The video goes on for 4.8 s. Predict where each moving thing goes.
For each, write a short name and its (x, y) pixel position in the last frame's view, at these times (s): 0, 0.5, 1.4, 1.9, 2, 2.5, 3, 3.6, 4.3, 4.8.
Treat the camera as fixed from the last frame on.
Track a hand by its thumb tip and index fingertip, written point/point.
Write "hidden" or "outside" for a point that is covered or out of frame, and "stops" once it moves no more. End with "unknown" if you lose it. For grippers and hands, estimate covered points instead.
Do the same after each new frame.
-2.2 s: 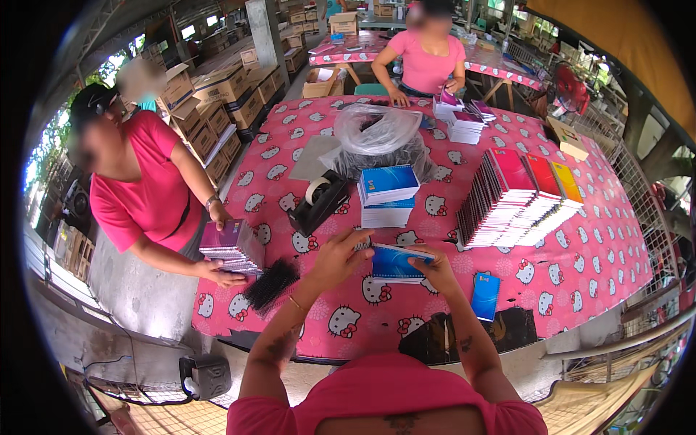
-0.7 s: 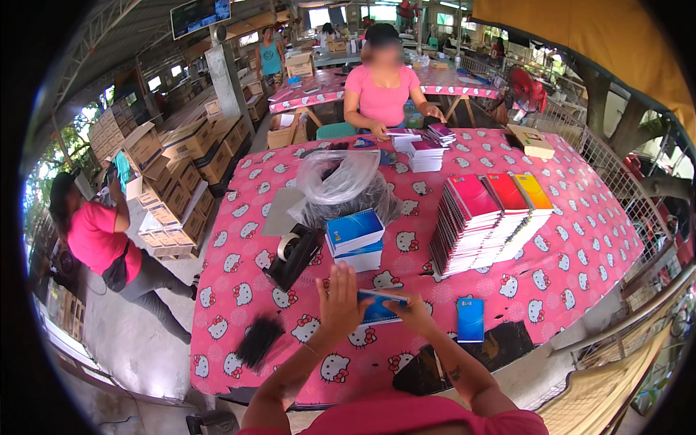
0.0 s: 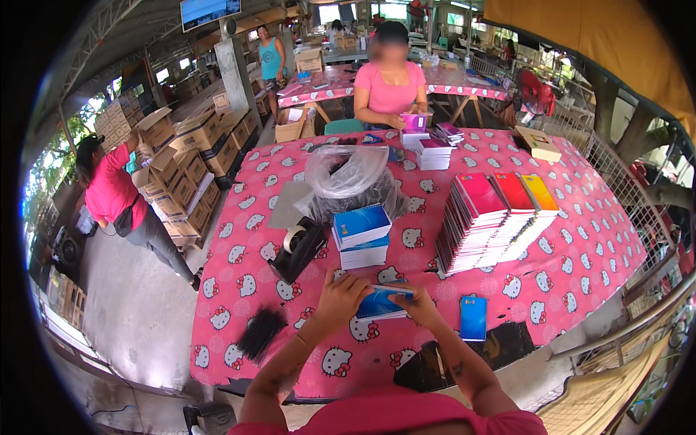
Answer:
small blue notebook: (383, 300) (389, 298) (386, 293) (382, 291) (378, 294) (391, 297) (401, 307) (395, 312) (388, 316) (476, 311)
black spiral binding coil: (364, 284) (375, 286) (380, 286) (384, 282) (380, 280) hidden hidden hidden hidden hidden
left hand: (371, 291)/(366, 282) (388, 310)/(367, 278) (398, 315)/(382, 280) (406, 315)/(393, 282) (404, 318)/(396, 289) (398, 297)/(398, 287) (405, 310)/(407, 300) (431, 330)/(435, 321) (430, 322)/(434, 312) (383, 318)/(390, 304)
right hand: (390, 297)/(385, 285) (390, 299)/(386, 286) (389, 300)/(383, 288) (389, 302)/(385, 290) (389, 298)/(387, 289) (407, 298)/(405, 287) (418, 310)/(419, 304) (448, 324)/(449, 321) (449, 318)/(454, 309) (480, 310)/(486, 298)

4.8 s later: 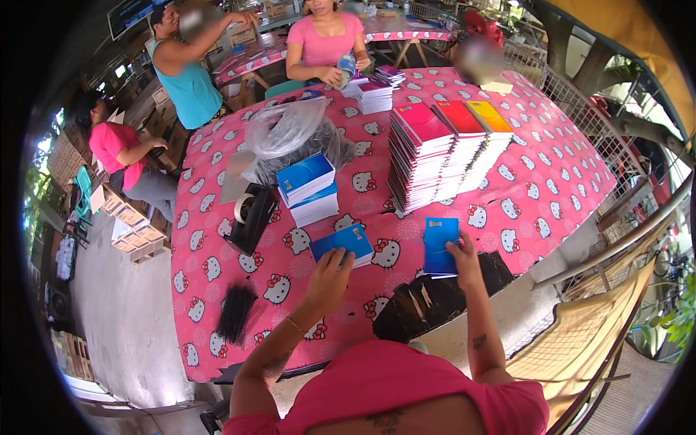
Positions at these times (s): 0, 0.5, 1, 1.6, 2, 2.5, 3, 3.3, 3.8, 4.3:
small blue notebook: (440, 246) (434, 265) stops
black spiral binding coil: hidden hidden hidden hidden hidden (295, 256) (301, 245) (308, 244) (303, 244) (303, 248)
left hand: (346, 270)/(349, 254) (344, 261)/(349, 247) (332, 253)/(339, 234) (263, 309)/(259, 298) (254, 305)/(250, 293) (305, 256)/(302, 244) (308, 245)/(306, 237) (313, 245)/(311, 238) stops
right hand: (446, 244)/(449, 232) (427, 263)/(421, 257) (357, 251)/(359, 237) (351, 246)/(344, 236) stops

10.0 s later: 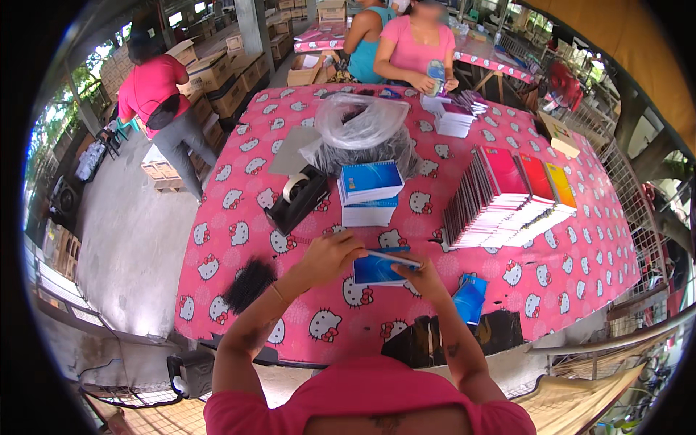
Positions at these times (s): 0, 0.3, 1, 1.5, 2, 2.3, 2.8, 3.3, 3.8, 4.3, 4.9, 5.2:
black spiral binding coil: (359, 251) (351, 248) (346, 246) (345, 247) (336, 259) (337, 248) (339, 306) (332, 253) (345, 249) (352, 249) (362, 247) (369, 246)
left hand: (360, 255)/(359, 249) (357, 250)/(358, 245) (352, 243)/(354, 247) (352, 243)/(350, 242) (346, 241)/(341, 266) (340, 242)/(336, 244) (337, 320)/(348, 308) (336, 255)/(336, 243) (350, 249)/(352, 238) (358, 253)/(357, 246) (372, 266)/(364, 232) (380, 265)/(364, 227)

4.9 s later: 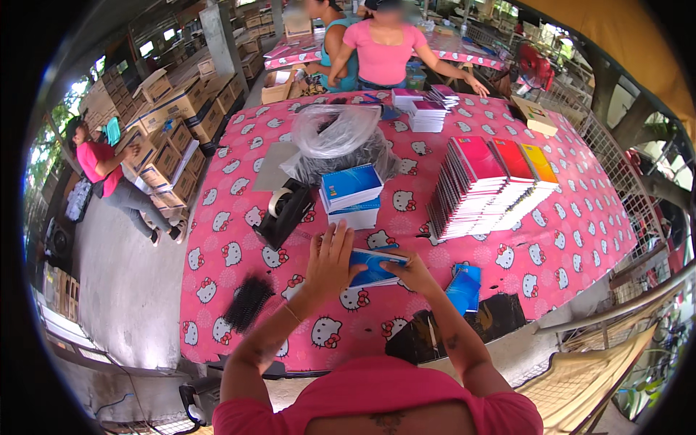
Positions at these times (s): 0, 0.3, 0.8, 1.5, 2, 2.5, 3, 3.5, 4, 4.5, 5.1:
small blue notebook: (375, 266) (376, 266) (380, 265) (371, 259) (371, 259) (386, 264) (392, 268) (398, 287) (442, 271) (464, 290) (464, 290)
black spiral binding coil: (350, 250) (357, 248) (367, 247) (367, 248) (371, 249) hidden hidden hidden hidden hidden hidden
left hand: (363, 267)/(350, 236) (371, 266)/(350, 231) (381, 265)/(362, 227) (396, 286)/(385, 250) (397, 281)/(390, 251) (392, 260)/(391, 252) (400, 268)/(396, 260) (406, 284)/(403, 274) (417, 284)/(418, 273) (371, 262)/(370, 253) (274, 317)/(273, 302)
right hand: (382, 266)/(376, 255) (379, 267)/(375, 254) (380, 263)/(376, 249) (381, 263)/(376, 251) (380, 263)/(378, 251) (407, 259)/(402, 253) (409, 271)/(414, 264) (420, 278)/(422, 273) (446, 274)/(449, 258) (421, 281)/(436, 251) (384, 270)/(383, 257)

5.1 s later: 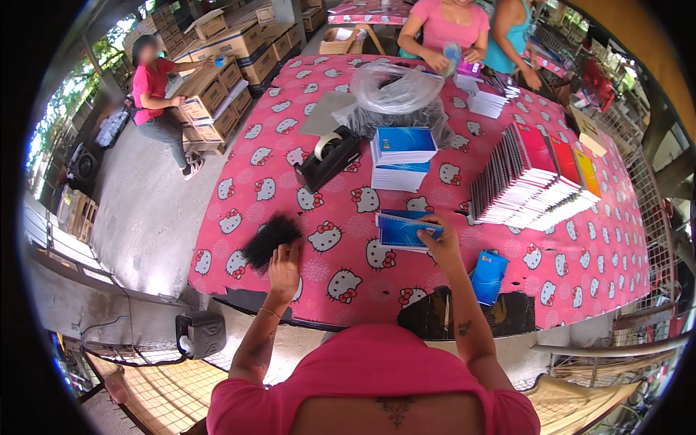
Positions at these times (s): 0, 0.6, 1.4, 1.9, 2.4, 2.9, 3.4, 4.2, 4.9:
black spiral binding coil: hidden (373, 227) (362, 221) (364, 233) (343, 232) (356, 227) (369, 219) (371, 210) (371, 210)
left hand: (293, 260)/(296, 244) (383, 225)/(379, 204) (369, 222)/(370, 211) (366, 240)/(372, 229) (346, 246)/(340, 230) (365, 228)/(363, 219) (374, 218)/(376, 209) (374, 212)/(373, 205) (374, 210)/(375, 207)

